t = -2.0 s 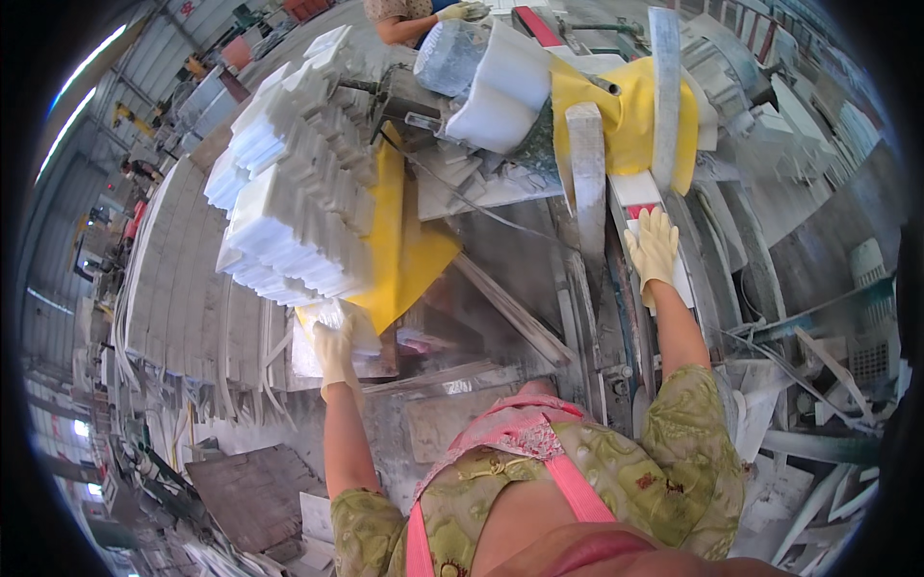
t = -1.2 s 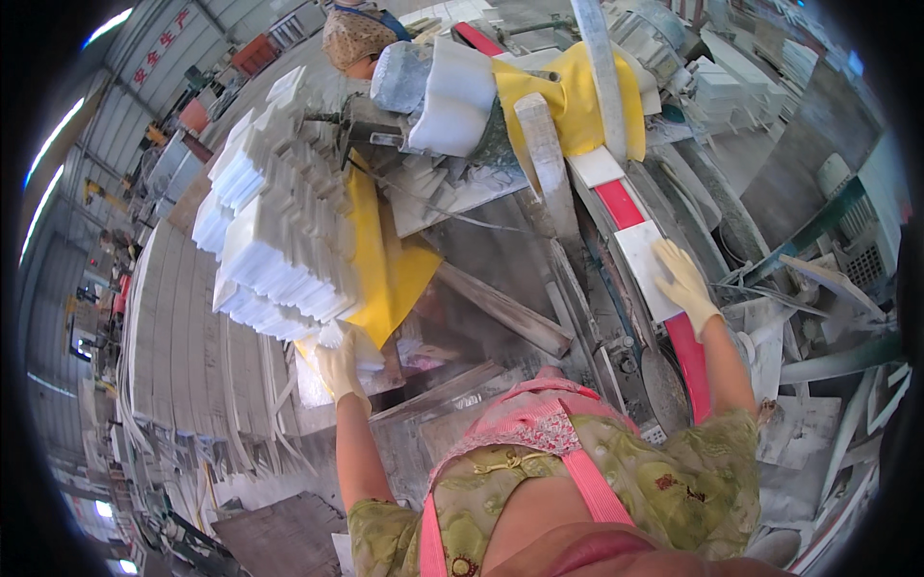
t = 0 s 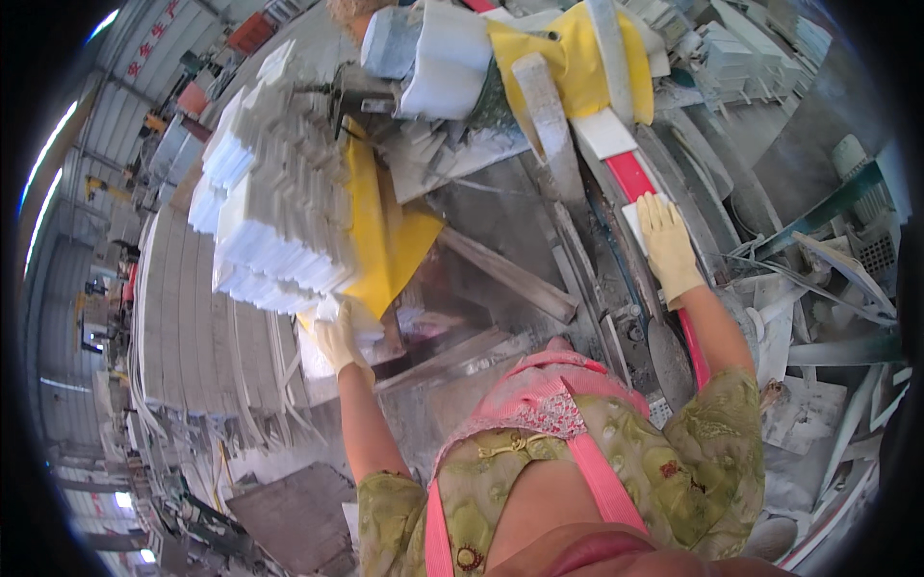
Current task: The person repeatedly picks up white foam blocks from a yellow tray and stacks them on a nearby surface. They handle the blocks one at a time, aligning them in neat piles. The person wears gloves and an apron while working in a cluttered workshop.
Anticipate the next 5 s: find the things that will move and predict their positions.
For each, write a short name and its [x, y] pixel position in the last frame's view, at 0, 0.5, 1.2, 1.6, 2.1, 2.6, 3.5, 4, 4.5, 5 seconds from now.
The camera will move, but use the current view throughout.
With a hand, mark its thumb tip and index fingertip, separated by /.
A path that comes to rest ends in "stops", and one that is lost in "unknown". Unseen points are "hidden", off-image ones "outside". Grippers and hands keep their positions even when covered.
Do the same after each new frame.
white square tile: [653, 238] [554, 204] [402, 319] hidden hidden hidden hidden hidden hidden hidden
white square tile: [603, 133] [603, 133] [603, 133] [603, 133] [613, 150] [620, 165] [641, 191] [640, 191] [632, 180] [620, 171]
left hand: [342, 305]/[330, 306] [354, 296]/[346, 308] [362, 295]/[338, 297] [358, 311]/[314, 314] [353, 317]/[313, 329] [354, 316]/[312, 327] [355, 299]/[308, 301] [347, 300]/[306, 305] stops
right hand: [652, 234]/[643, 198] [543, 194]/[552, 189] [363, 347]/[358, 301] [559, 152]/[565, 143] [579, 142]/[606, 120] [588, 147]/[610, 133] [666, 234]/[662, 189] [651, 225]/[649, 194] [632, 210]/[626, 167] [633, 203]/[612, 153]

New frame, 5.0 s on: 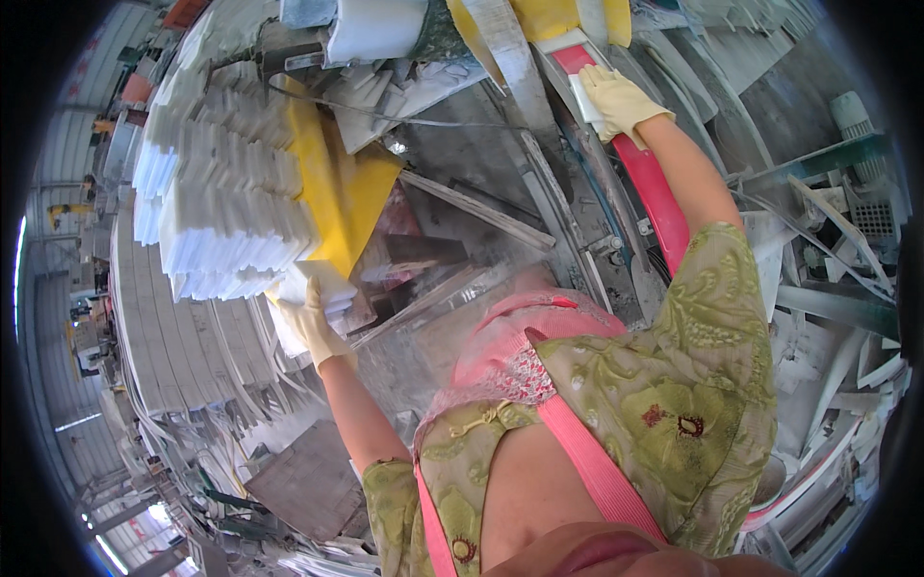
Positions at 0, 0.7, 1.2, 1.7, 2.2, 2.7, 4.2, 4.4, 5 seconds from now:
white square tile: [595, 98] [600, 103] [573, 53] [576, 46] [335, 245] [314, 256] hidden hidden hidden
white square tile: [560, 40] [560, 40] [557, 43] [560, 43] [340, 204] [319, 244] hidden hidden hidden
left hand: [314, 276]/[275, 287] [326, 263]/[284, 291] [330, 263]/[294, 286] [324, 260]/[280, 283] [328, 263]/[285, 286] [325, 270]/[289, 282] [336, 313]/[291, 286] [341, 308]/[292, 277] [334, 308]/[282, 310]
right hand: [610, 131]/[584, 77] [615, 111]/[585, 84] [586, 61]/[575, 46] [575, 47]/[573, 31] [344, 212]/[342, 199] [323, 265]/[315, 235] [336, 357]/[331, 331] [333, 267]/[335, 248] [310, 294]/[305, 271]

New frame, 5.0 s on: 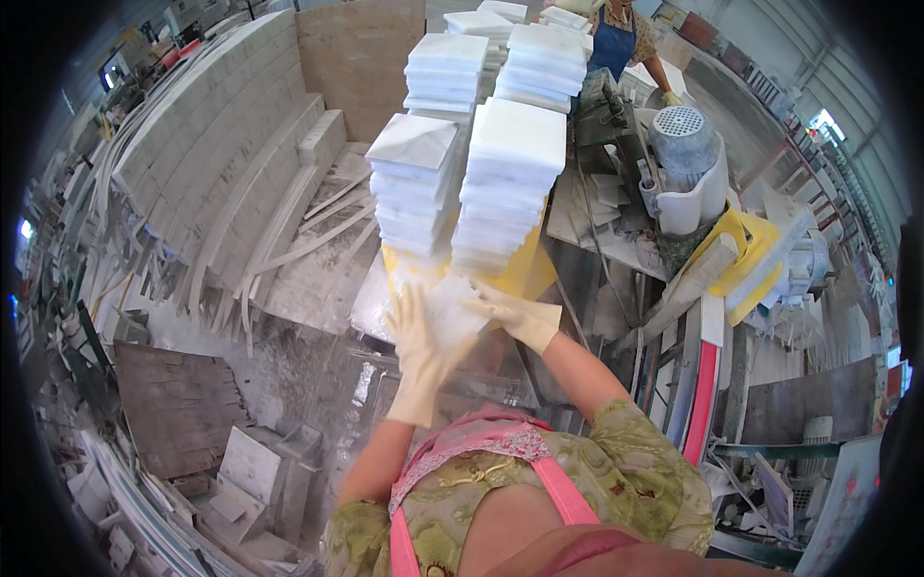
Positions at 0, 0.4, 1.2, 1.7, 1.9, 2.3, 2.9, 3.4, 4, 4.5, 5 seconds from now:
bunch of white square tiles: [448, 310] [448, 316] [437, 313] [442, 310] [440, 310] [439, 312] [442, 312] [442, 311] [462, 305] [449, 308] [405, 308]
left hand: [466, 334]/[412, 286] [437, 330]/[406, 310] [465, 345]/[400, 289] [459, 353]/[412, 280] [465, 347]/[411, 279] [473, 344]/[412, 286] [457, 351]/[416, 286] [474, 337]/[414, 285] [479, 339]/[434, 278] [473, 335]/[410, 282] [403, 307]/[389, 282]
right hand: [463, 305]/[452, 276] [462, 299]/[447, 272] [462, 297]/[443, 276] [467, 314]/[448, 280] [465, 316]/[446, 282] [461, 319]/[439, 302] [457, 323]/[443, 285] [460, 307]/[444, 281] [501, 304]/[505, 287] [497, 311]/[485, 306] [441, 289]/[425, 281]

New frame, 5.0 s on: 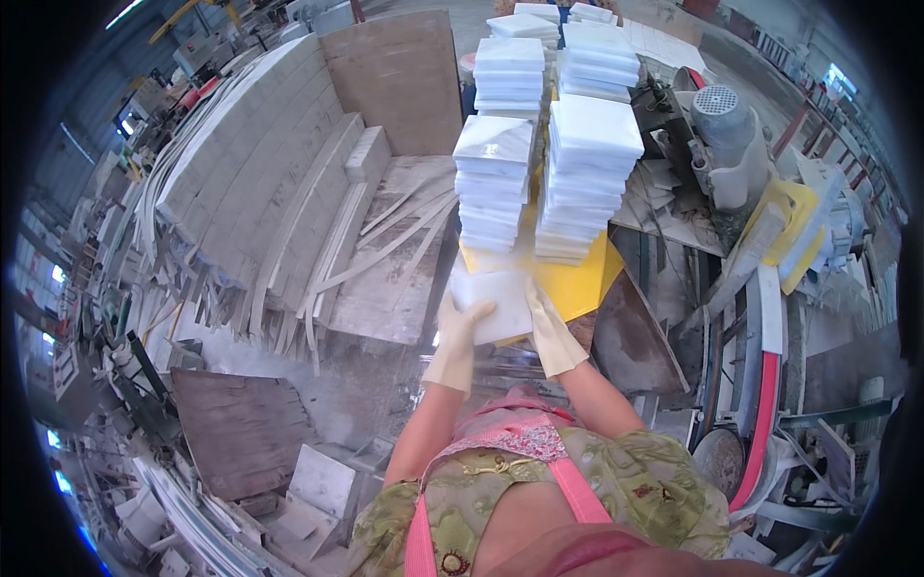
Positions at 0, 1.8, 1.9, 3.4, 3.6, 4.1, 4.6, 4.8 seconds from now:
bunch of white square tiles: [491, 304] [315, 319] [313, 318] [266, 248] [263, 251] [258, 242] [267, 236] [264, 233]
left hand: [492, 303]/[471, 281] [306, 327]/[331, 309] [303, 325]/[329, 307] [251, 248]/[284, 242] [243, 248]/[278, 242] [245, 241]/[278, 242] [251, 233]/[280, 230] [249, 231]/[279, 227]
right hand: [525, 283]/[505, 278] [313, 329]/[307, 274] [311, 326]/[303, 274] [262, 230]/[271, 217] [265, 231]/[268, 221] [253, 242]/[255, 221] [262, 219]/[268, 218] [260, 213]/[264, 216]

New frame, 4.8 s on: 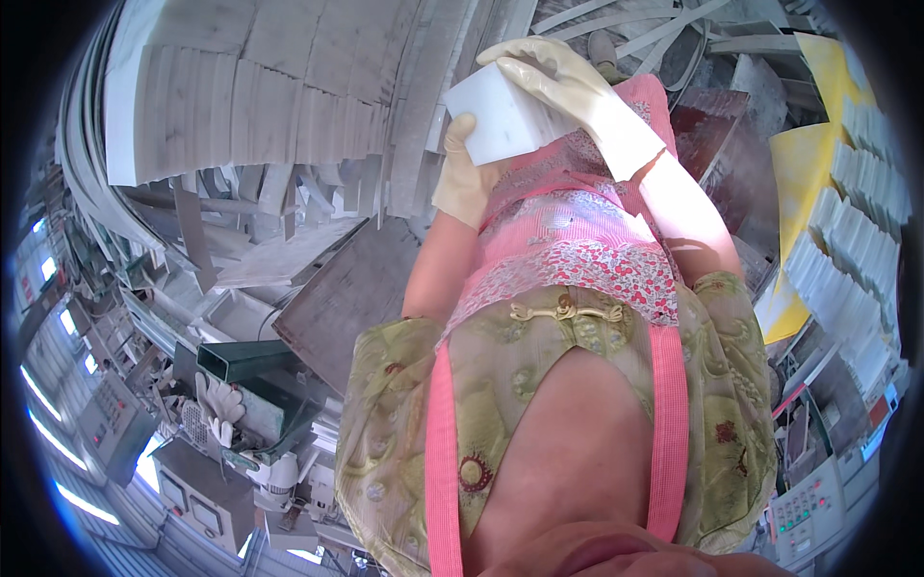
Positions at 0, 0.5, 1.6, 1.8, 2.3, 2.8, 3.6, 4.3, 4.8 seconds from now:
bunch of white square tiles: [504, 114] [483, 90] [527, 14] outside outside outside outside outside outside
left hand: [471, 115]/[501, 76] [462, 94]/[487, 78] [531, 26]/outside [533, 6]/outside outside outside outside outside outside
right hand: [500, 70]/[484, 61] [491, 116]/[499, 46] [597, 3]/outside [568, 3]/outside outside outside [562, 6]/outside outside outside

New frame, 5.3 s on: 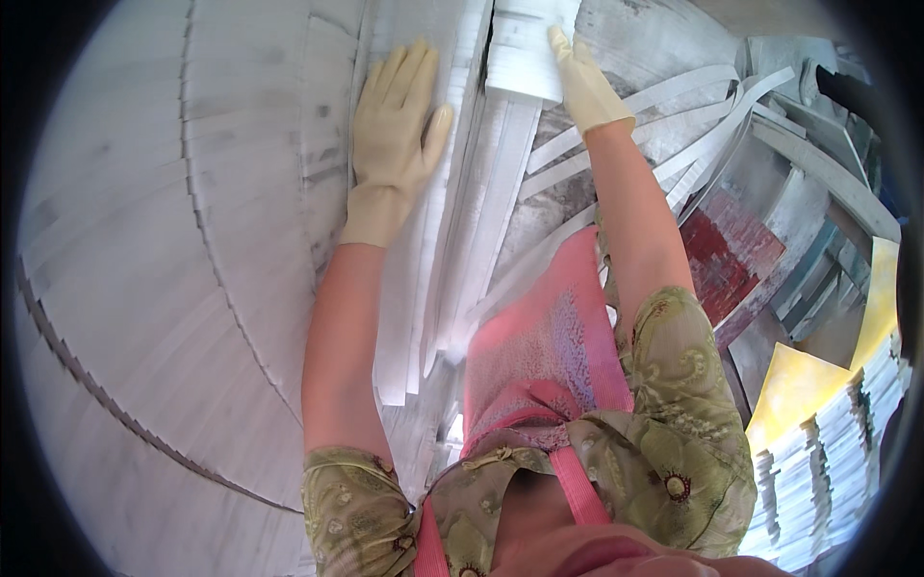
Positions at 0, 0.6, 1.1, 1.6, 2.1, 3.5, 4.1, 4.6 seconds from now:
right hand: [556, 30]/[566, 27] [571, 65]/[581, 60] [563, 46]/[576, 44] [537, 37]/[557, 42] [484, 71]/[501, 25] outside [556, 13]/outside [570, 392]/[570, 387]

